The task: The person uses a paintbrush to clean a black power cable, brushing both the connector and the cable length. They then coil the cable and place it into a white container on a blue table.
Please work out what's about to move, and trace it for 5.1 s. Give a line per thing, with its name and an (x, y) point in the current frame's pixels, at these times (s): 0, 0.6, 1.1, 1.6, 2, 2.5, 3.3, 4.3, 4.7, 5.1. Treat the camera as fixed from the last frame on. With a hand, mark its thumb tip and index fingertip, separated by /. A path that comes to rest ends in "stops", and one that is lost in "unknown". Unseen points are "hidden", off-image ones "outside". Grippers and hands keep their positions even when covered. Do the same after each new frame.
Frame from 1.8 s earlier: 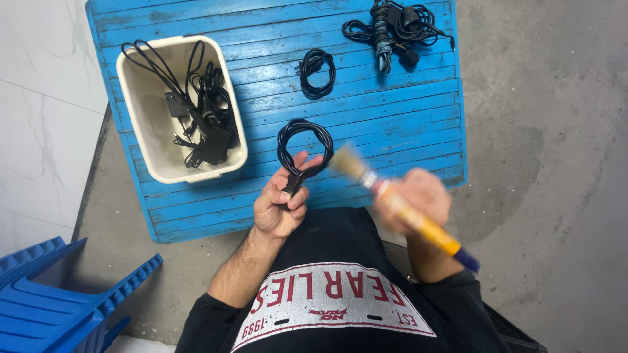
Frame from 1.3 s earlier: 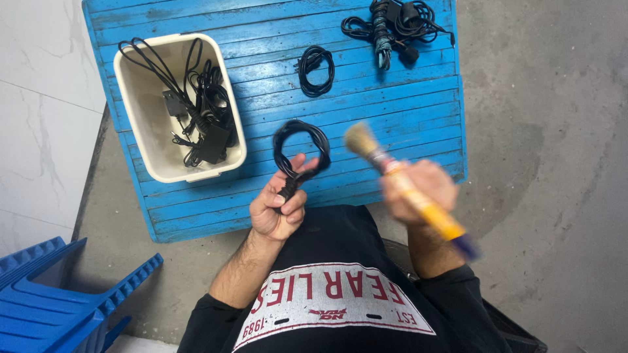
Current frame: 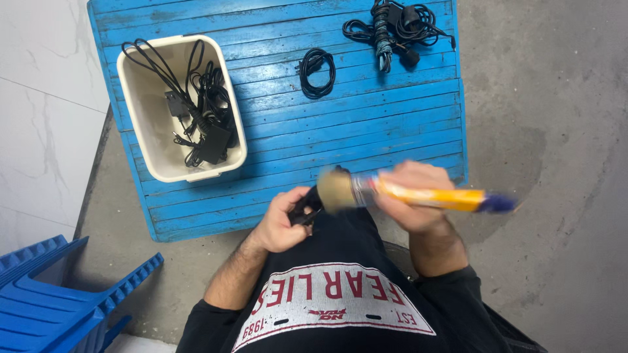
coiled black power cable: (312, 202) (319, 162) (322, 168) (334, 180) (337, 182) (321, 163) (318, 157) (307, 155) (310, 158) (312, 159)
yellow-handled paintbrush: (414, 195) (401, 225) (418, 177) (391, 174) (403, 170) (408, 175) (390, 195) (399, 210) (395, 224) (421, 197)
left hand: (308, 225)/(324, 195) (306, 197)/(313, 166) (312, 186)/(319, 176) (324, 198)/(330, 189) (325, 199)/(330, 191) (301, 191)/(296, 150) (297, 199)/(312, 148) (282, 192)/(303, 152) (284, 197)/(305, 155) (287, 197)/(306, 156)
right hand: (381, 181)/(383, 189) (368, 201)/(378, 205) (389, 164)/(399, 152) (365, 168)/(372, 154) (366, 158)/(371, 146) (385, 163)/(389, 161) (360, 193)/(361, 195) (364, 195)/(376, 186) (370, 207)/(376, 198) (387, 180)/(396, 175)

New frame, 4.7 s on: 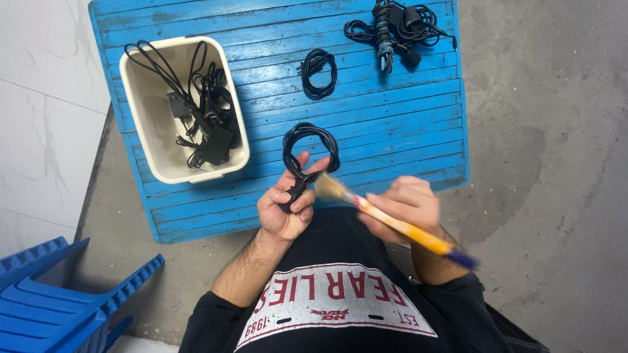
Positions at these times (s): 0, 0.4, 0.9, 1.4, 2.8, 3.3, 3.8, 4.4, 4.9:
coiled black power cable: (309, 157) (308, 159) (302, 159) (306, 164) (317, 186) (313, 183) (315, 187) (165, 124) (184, 116)
yellow-handled paintbrush: (394, 222) (418, 195) (387, 212) (417, 199) (381, 226) (427, 196) (352, 199) (319, 180) (273, 155)
left hand: (284, 196)/(304, 154) (287, 197)/(306, 155) (285, 197)/(304, 158) (287, 201)/(306, 161) (313, 216)/(319, 179) (310, 201)/(318, 190) (315, 206)/(323, 197) (228, 164)/(211, 135) (235, 132)/(201, 118)
right hand: (370, 205)/(376, 197) (386, 178)/(396, 173) (364, 199)/(374, 187) (385, 190)/(393, 188) (363, 211)/(366, 198) (391, 183)/(394, 169) (337, 192)/(339, 178) (332, 181)/(336, 168) (303, 169)/(310, 154)

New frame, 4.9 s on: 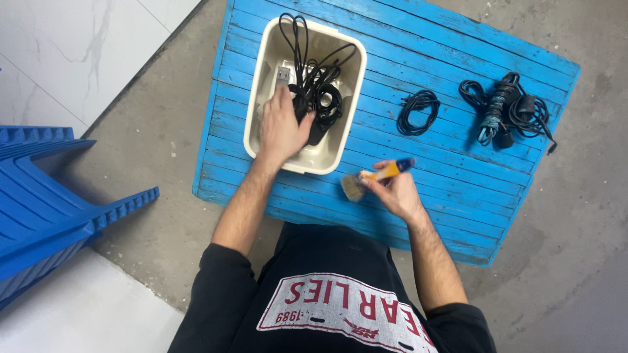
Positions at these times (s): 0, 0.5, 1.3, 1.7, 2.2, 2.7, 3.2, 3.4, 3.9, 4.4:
yellow-handled paintbrush: (378, 176) (366, 160) (386, 161) (398, 176) (427, 211) (449, 232) stops
small coiled black cable: (418, 112) (418, 112) (418, 112) (418, 112) (418, 112) (448, 115) (445, 220) (448, 230) (441, 244) (462, 240)
long-looped black adapter cord: (308, 59) (339, 61) (346, 61) (379, 64) stops
left hand: (312, 115)/(283, 83) (342, 81)/(332, 65) (332, 78)/(326, 69) (355, 208)/(355, 194) (368, 231)/(367, 215) (351, 238)/(348, 219) (375, 186)/(381, 171) (382, 180)/(390, 178) (389, 209)/(386, 199) (398, 196)/(401, 195)
right hand: (364, 181)/(374, 168) (355, 170)/(367, 163) (360, 160)/(367, 158) (367, 168)/(379, 165) (376, 157)/(383, 152) (403, 121)/(405, 100) (447, 171)/(440, 153) (434, 191)/(435, 166) (418, 210)/(408, 199) (426, 194)/(431, 183)

